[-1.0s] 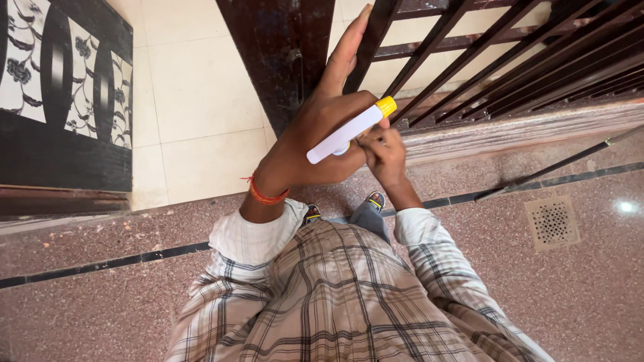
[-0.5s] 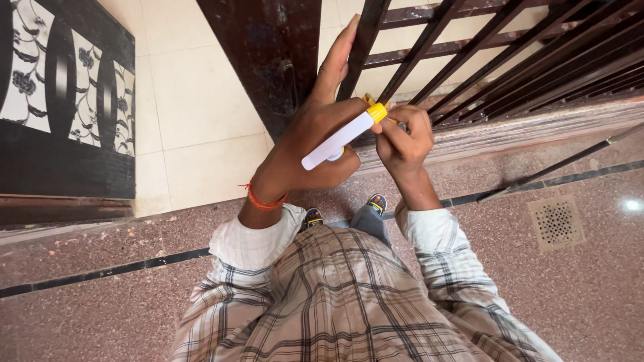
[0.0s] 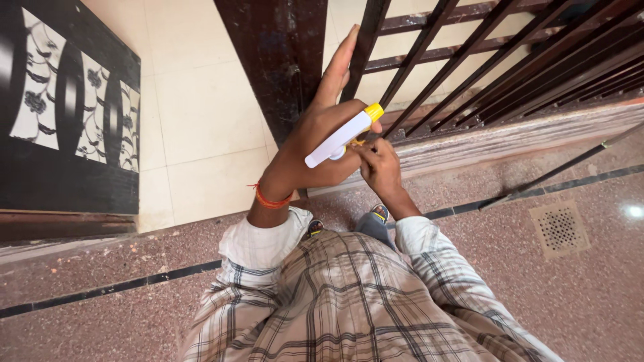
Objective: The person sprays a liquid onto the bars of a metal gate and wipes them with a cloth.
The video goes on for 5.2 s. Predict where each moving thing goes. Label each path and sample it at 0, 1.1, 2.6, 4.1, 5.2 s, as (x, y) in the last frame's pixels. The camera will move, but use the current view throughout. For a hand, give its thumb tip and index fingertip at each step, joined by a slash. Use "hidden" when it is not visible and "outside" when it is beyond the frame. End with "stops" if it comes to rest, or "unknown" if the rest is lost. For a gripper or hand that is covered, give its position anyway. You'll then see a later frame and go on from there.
spray bottle with white and yellow trigger head: (339, 141) (299, 151) (296, 161) (296, 159) (299, 164)
small yellow cloth: (357, 143) (360, 72) hidden (349, 119) (342, 145)
left hand: (370, 143)/(375, 132) (311, 141)/(318, 116) (309, 147)/(322, 121) (307, 150)/(320, 123) (308, 155)/(322, 130)
right hand: (362, 154)/(354, 145) (367, 86)/(363, 81) unknown

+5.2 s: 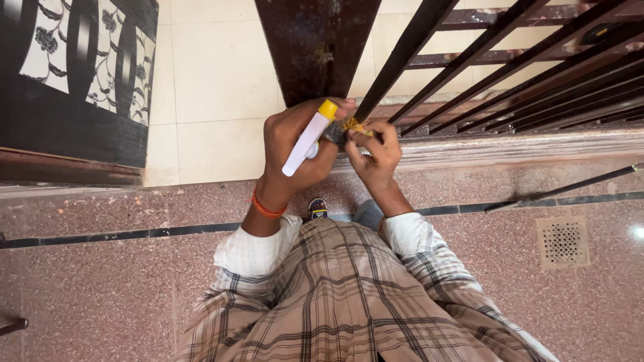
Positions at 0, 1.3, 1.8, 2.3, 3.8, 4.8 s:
spray bottle with white and yellow trigger head: (310, 144) (327, 159) (351, 145) (337, 130) (412, 98) (420, 105)
small yellow cloth: (356, 128) hidden (374, 167) (514, 51) outside (426, 117)
left hand: (321, 136)/(340, 110) (358, 146)/(364, 134) (378, 144)/(376, 139) (350, 121)/(365, 110) (420, 84)/(448, 64) (422, 106)/(455, 83)
right hand: (349, 138)/(354, 135) (343, 151)/(345, 138) (373, 174)/(374, 168) (505, 66)/(518, 62) outside (422, 125)/(426, 120)

